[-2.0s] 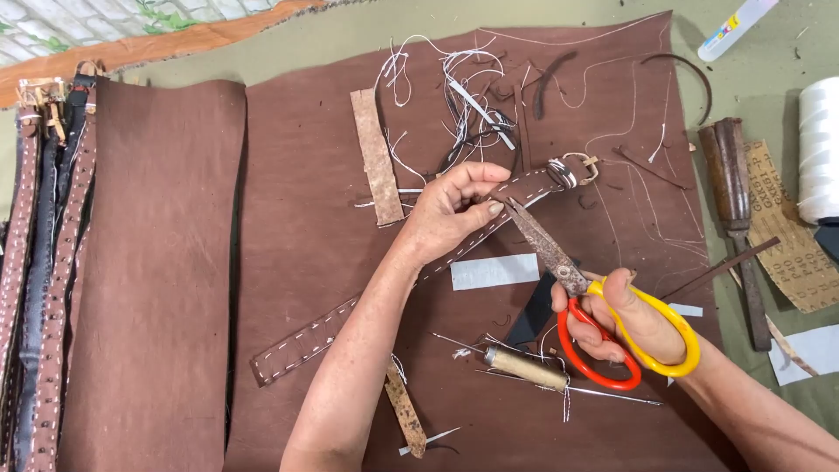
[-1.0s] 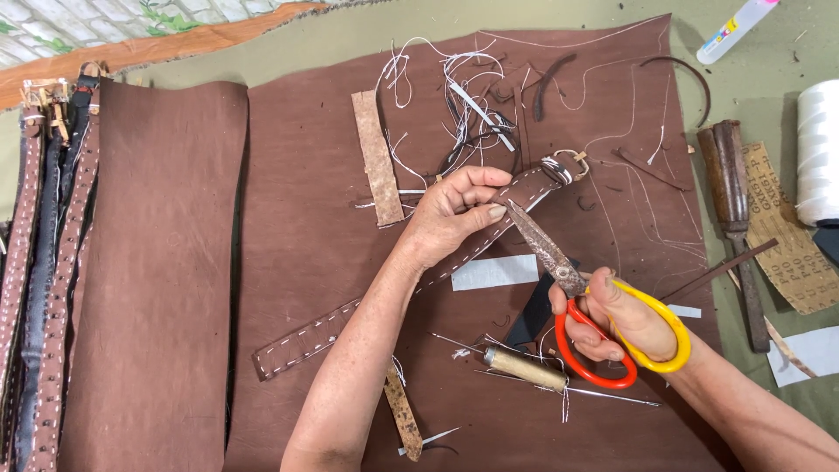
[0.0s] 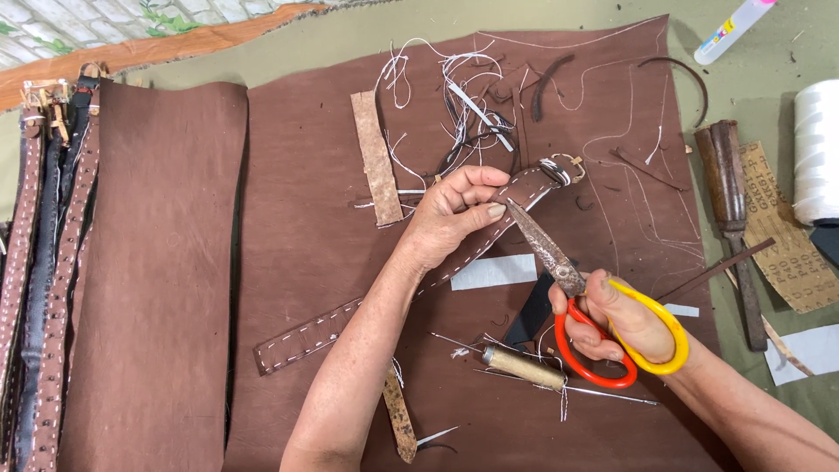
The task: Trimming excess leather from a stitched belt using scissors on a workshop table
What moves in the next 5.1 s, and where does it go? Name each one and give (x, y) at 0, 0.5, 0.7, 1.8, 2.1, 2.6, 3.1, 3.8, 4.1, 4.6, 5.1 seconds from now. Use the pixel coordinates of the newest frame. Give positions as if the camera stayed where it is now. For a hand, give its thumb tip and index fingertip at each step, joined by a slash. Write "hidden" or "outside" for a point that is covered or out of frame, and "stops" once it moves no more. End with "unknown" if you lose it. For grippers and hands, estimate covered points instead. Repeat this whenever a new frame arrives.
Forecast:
scissors with red and yellow handles: (568, 278) (569, 279) (572, 275) (571, 274) (569, 277) (609, 246) (588, 256) (585, 258) (564, 275) stops
brown stitched leather belt with buckle: (459, 256) (460, 256) (459, 254) (461, 255) (461, 257) (461, 256) (460, 253) (448, 255) (441, 252) (444, 256) (433, 262)
left hand: (500, 212)/(502, 178) (503, 211)/(504, 175) (501, 207)/(502, 172) (504, 209)/(504, 176) (504, 211)/(504, 178) (502, 209)/(509, 180) (502, 212)/(509, 183) (490, 215)/(492, 192) (484, 206)/(489, 178) (490, 212)/(495, 182) (490, 235)/(506, 179)
right hand: (597, 271)/(560, 310) (591, 278)/(562, 314) (621, 261)/(564, 312) (613, 262)/(560, 310) (598, 269)/(560, 308) (682, 244)/(603, 300) (638, 248)/(562, 276) (625, 254)/(560, 279) (599, 269)/(545, 300) (587, 268)/(542, 302) (586, 266)/(542, 298)

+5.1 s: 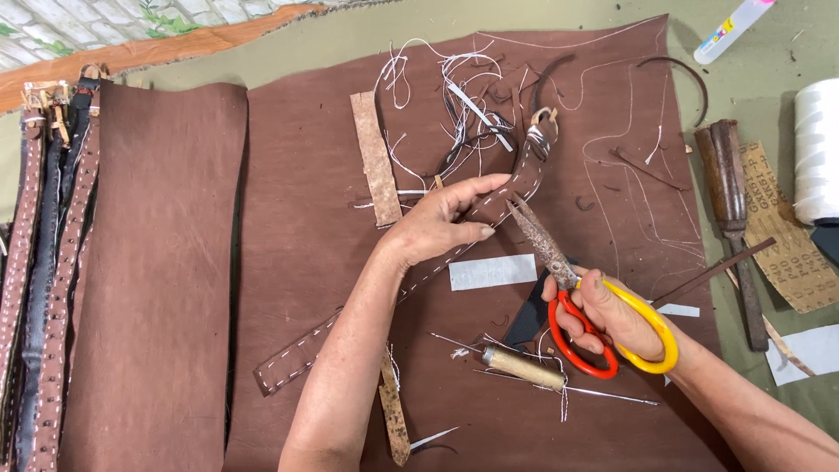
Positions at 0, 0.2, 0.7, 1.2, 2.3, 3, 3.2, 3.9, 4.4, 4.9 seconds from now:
left hand: (491, 235)/(507, 179) (486, 227)/(496, 174) (494, 223)/(496, 190) (498, 225)/(503, 193) (496, 223)/(498, 188) (493, 223)/(496, 188) (494, 223)/(497, 188) (493, 223)/(496, 189) (489, 239)/(496, 213) (487, 237)/(493, 212)
right hand: (588, 266)/(543, 298) (592, 274)/(553, 302) (580, 275)/(543, 305) (580, 271)/(541, 305) (580, 271)/(542, 306) (580, 270)/(542, 304) (580, 271)/(542, 303) (578, 273)/(545, 306) (561, 282)/(566, 333) (571, 285)/(553, 319)

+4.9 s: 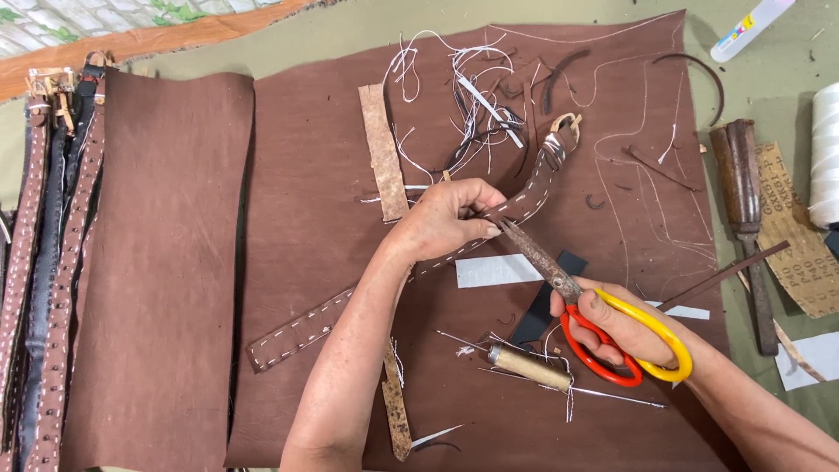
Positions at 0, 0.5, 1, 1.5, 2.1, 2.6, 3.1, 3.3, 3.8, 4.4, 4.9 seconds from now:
scissors with red and yellow handles: (565, 285) (571, 284) (566, 284) (584, 271) (564, 281) (563, 284) (567, 285) (561, 285) (570, 276) stops
brown stitched leather belt with buckle: (435, 264) (434, 267) (451, 282) (436, 243) (439, 257) (441, 259) (449, 264) stops
left hand: (496, 236)/(502, 210) (495, 234)/(506, 219) (528, 271)/(540, 244) (466, 218)/(473, 168) (488, 225)/(500, 177) (490, 229)/(503, 198) (499, 222)/(509, 195) (500, 226)/(512, 198) stops
right hand: (581, 286)/(561, 320) (573, 313)/(582, 320) (584, 295)/(562, 316) (631, 284)/(560, 297) (590, 274)/(557, 282) (584, 280)/(555, 314) (612, 267)/(550, 322) (572, 288)/(554, 317) (578, 287)/(571, 313) (576, 277)/(582, 316) (575, 281)/(572, 314)

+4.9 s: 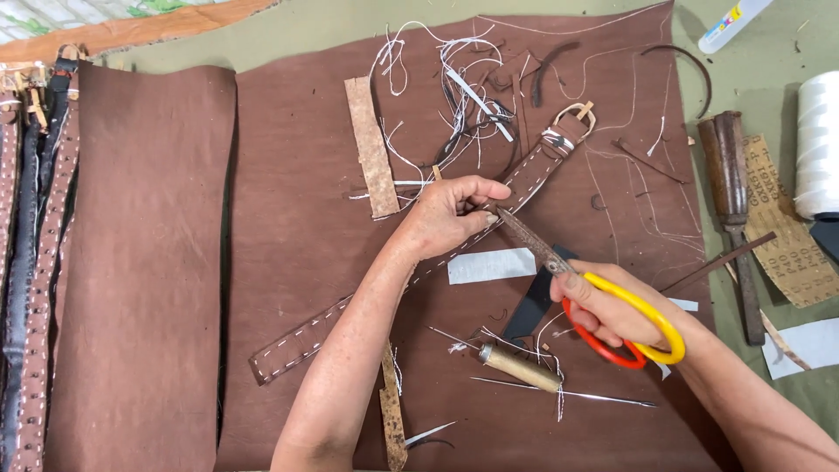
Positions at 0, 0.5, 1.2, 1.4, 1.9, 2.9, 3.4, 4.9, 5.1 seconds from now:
left hand: (489, 220)/(503, 191) (497, 212)/(509, 178) (493, 211)/(509, 192) (491, 213)/(509, 195) (490, 214)/(505, 187) (494, 210)/(505, 191) (496, 214)/(508, 198) (500, 203)/(507, 175) (501, 203)/(508, 175)
right hand: (563, 274)/(560, 307) (561, 275)/(550, 305) (554, 303)/(571, 299) (553, 301)/(577, 298) (559, 299)/(570, 298) (562, 295)/(573, 298) (557, 306)/(572, 300) (578, 276)/(552, 304) (581, 275)/(554, 303)

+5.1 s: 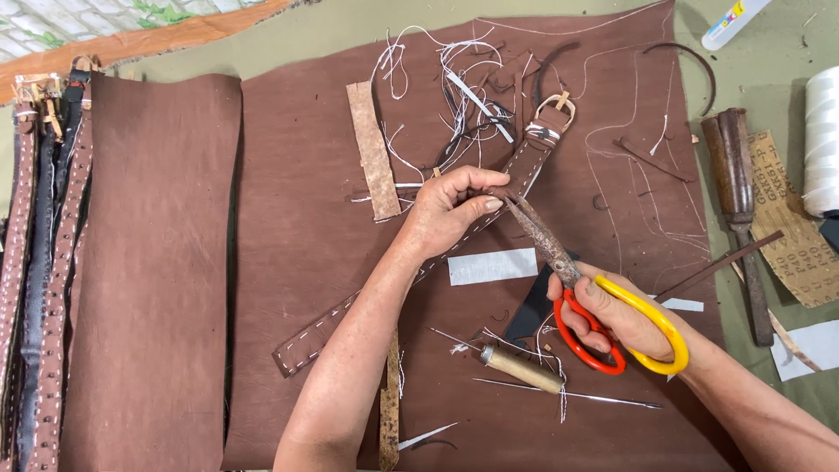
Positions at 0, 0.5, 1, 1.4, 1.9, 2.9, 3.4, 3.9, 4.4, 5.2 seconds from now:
brown stitched leather belt with buckle: (442, 256) (437, 259) (437, 260) (437, 257) (439, 252) (438, 253) (438, 254) (491, 203) (505, 203) (507, 224)
left hand: (499, 203)/(505, 175) (495, 210)/(508, 187) (490, 224)/(506, 205) (487, 221)/(505, 205) (488, 213)/(503, 192) (488, 212)/(497, 175) (486, 212)/(501, 173) (490, 206)/(503, 167) (508, 198)/(506, 159) (504, 186)/(509, 180)
right hand: (579, 274)/(554, 302) (568, 297)/(591, 300) (563, 317)/(591, 305) (553, 323)/(578, 296) (563, 289)/(581, 304) (617, 280)/(558, 306) (607, 270)/(554, 303) (602, 265)/(550, 299) (609, 259)/(541, 299) (573, 275)/(527, 300)

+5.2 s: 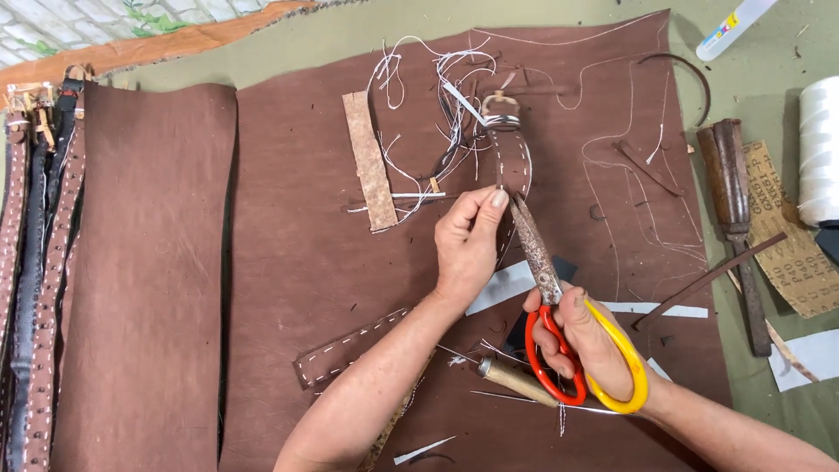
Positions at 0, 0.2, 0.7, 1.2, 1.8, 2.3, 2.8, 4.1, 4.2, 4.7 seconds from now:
scissors with red and yellow handles: (549, 287) (547, 289) (547, 286) (552, 282) (560, 284) (566, 286) (571, 293) (565, 287) stops
brown stitched leather belt with buckle: (505, 236) (507, 235) (501, 248) (501, 250) (489, 252) (479, 259) (476, 277) (495, 241) (495, 241) (506, 232)
left hand: (501, 198)/(506, 191) (503, 200)/(510, 200) (491, 191)/(495, 211) (497, 194)/(503, 214) (499, 191)/(503, 209) (496, 190)/(503, 207) (512, 207)/(520, 216) (496, 192)/(505, 205) (496, 193)/(505, 208) (505, 199)/(509, 218)
right hand: (571, 288)/(524, 312) (576, 288)/(524, 316) (567, 285)/(523, 315) (561, 292)/(536, 315) (549, 301)/(542, 315) (566, 305)/(558, 322) (591, 312)/(561, 326) (595, 291)/(545, 321) (592, 290)/(544, 319) (570, 297)/(545, 316)

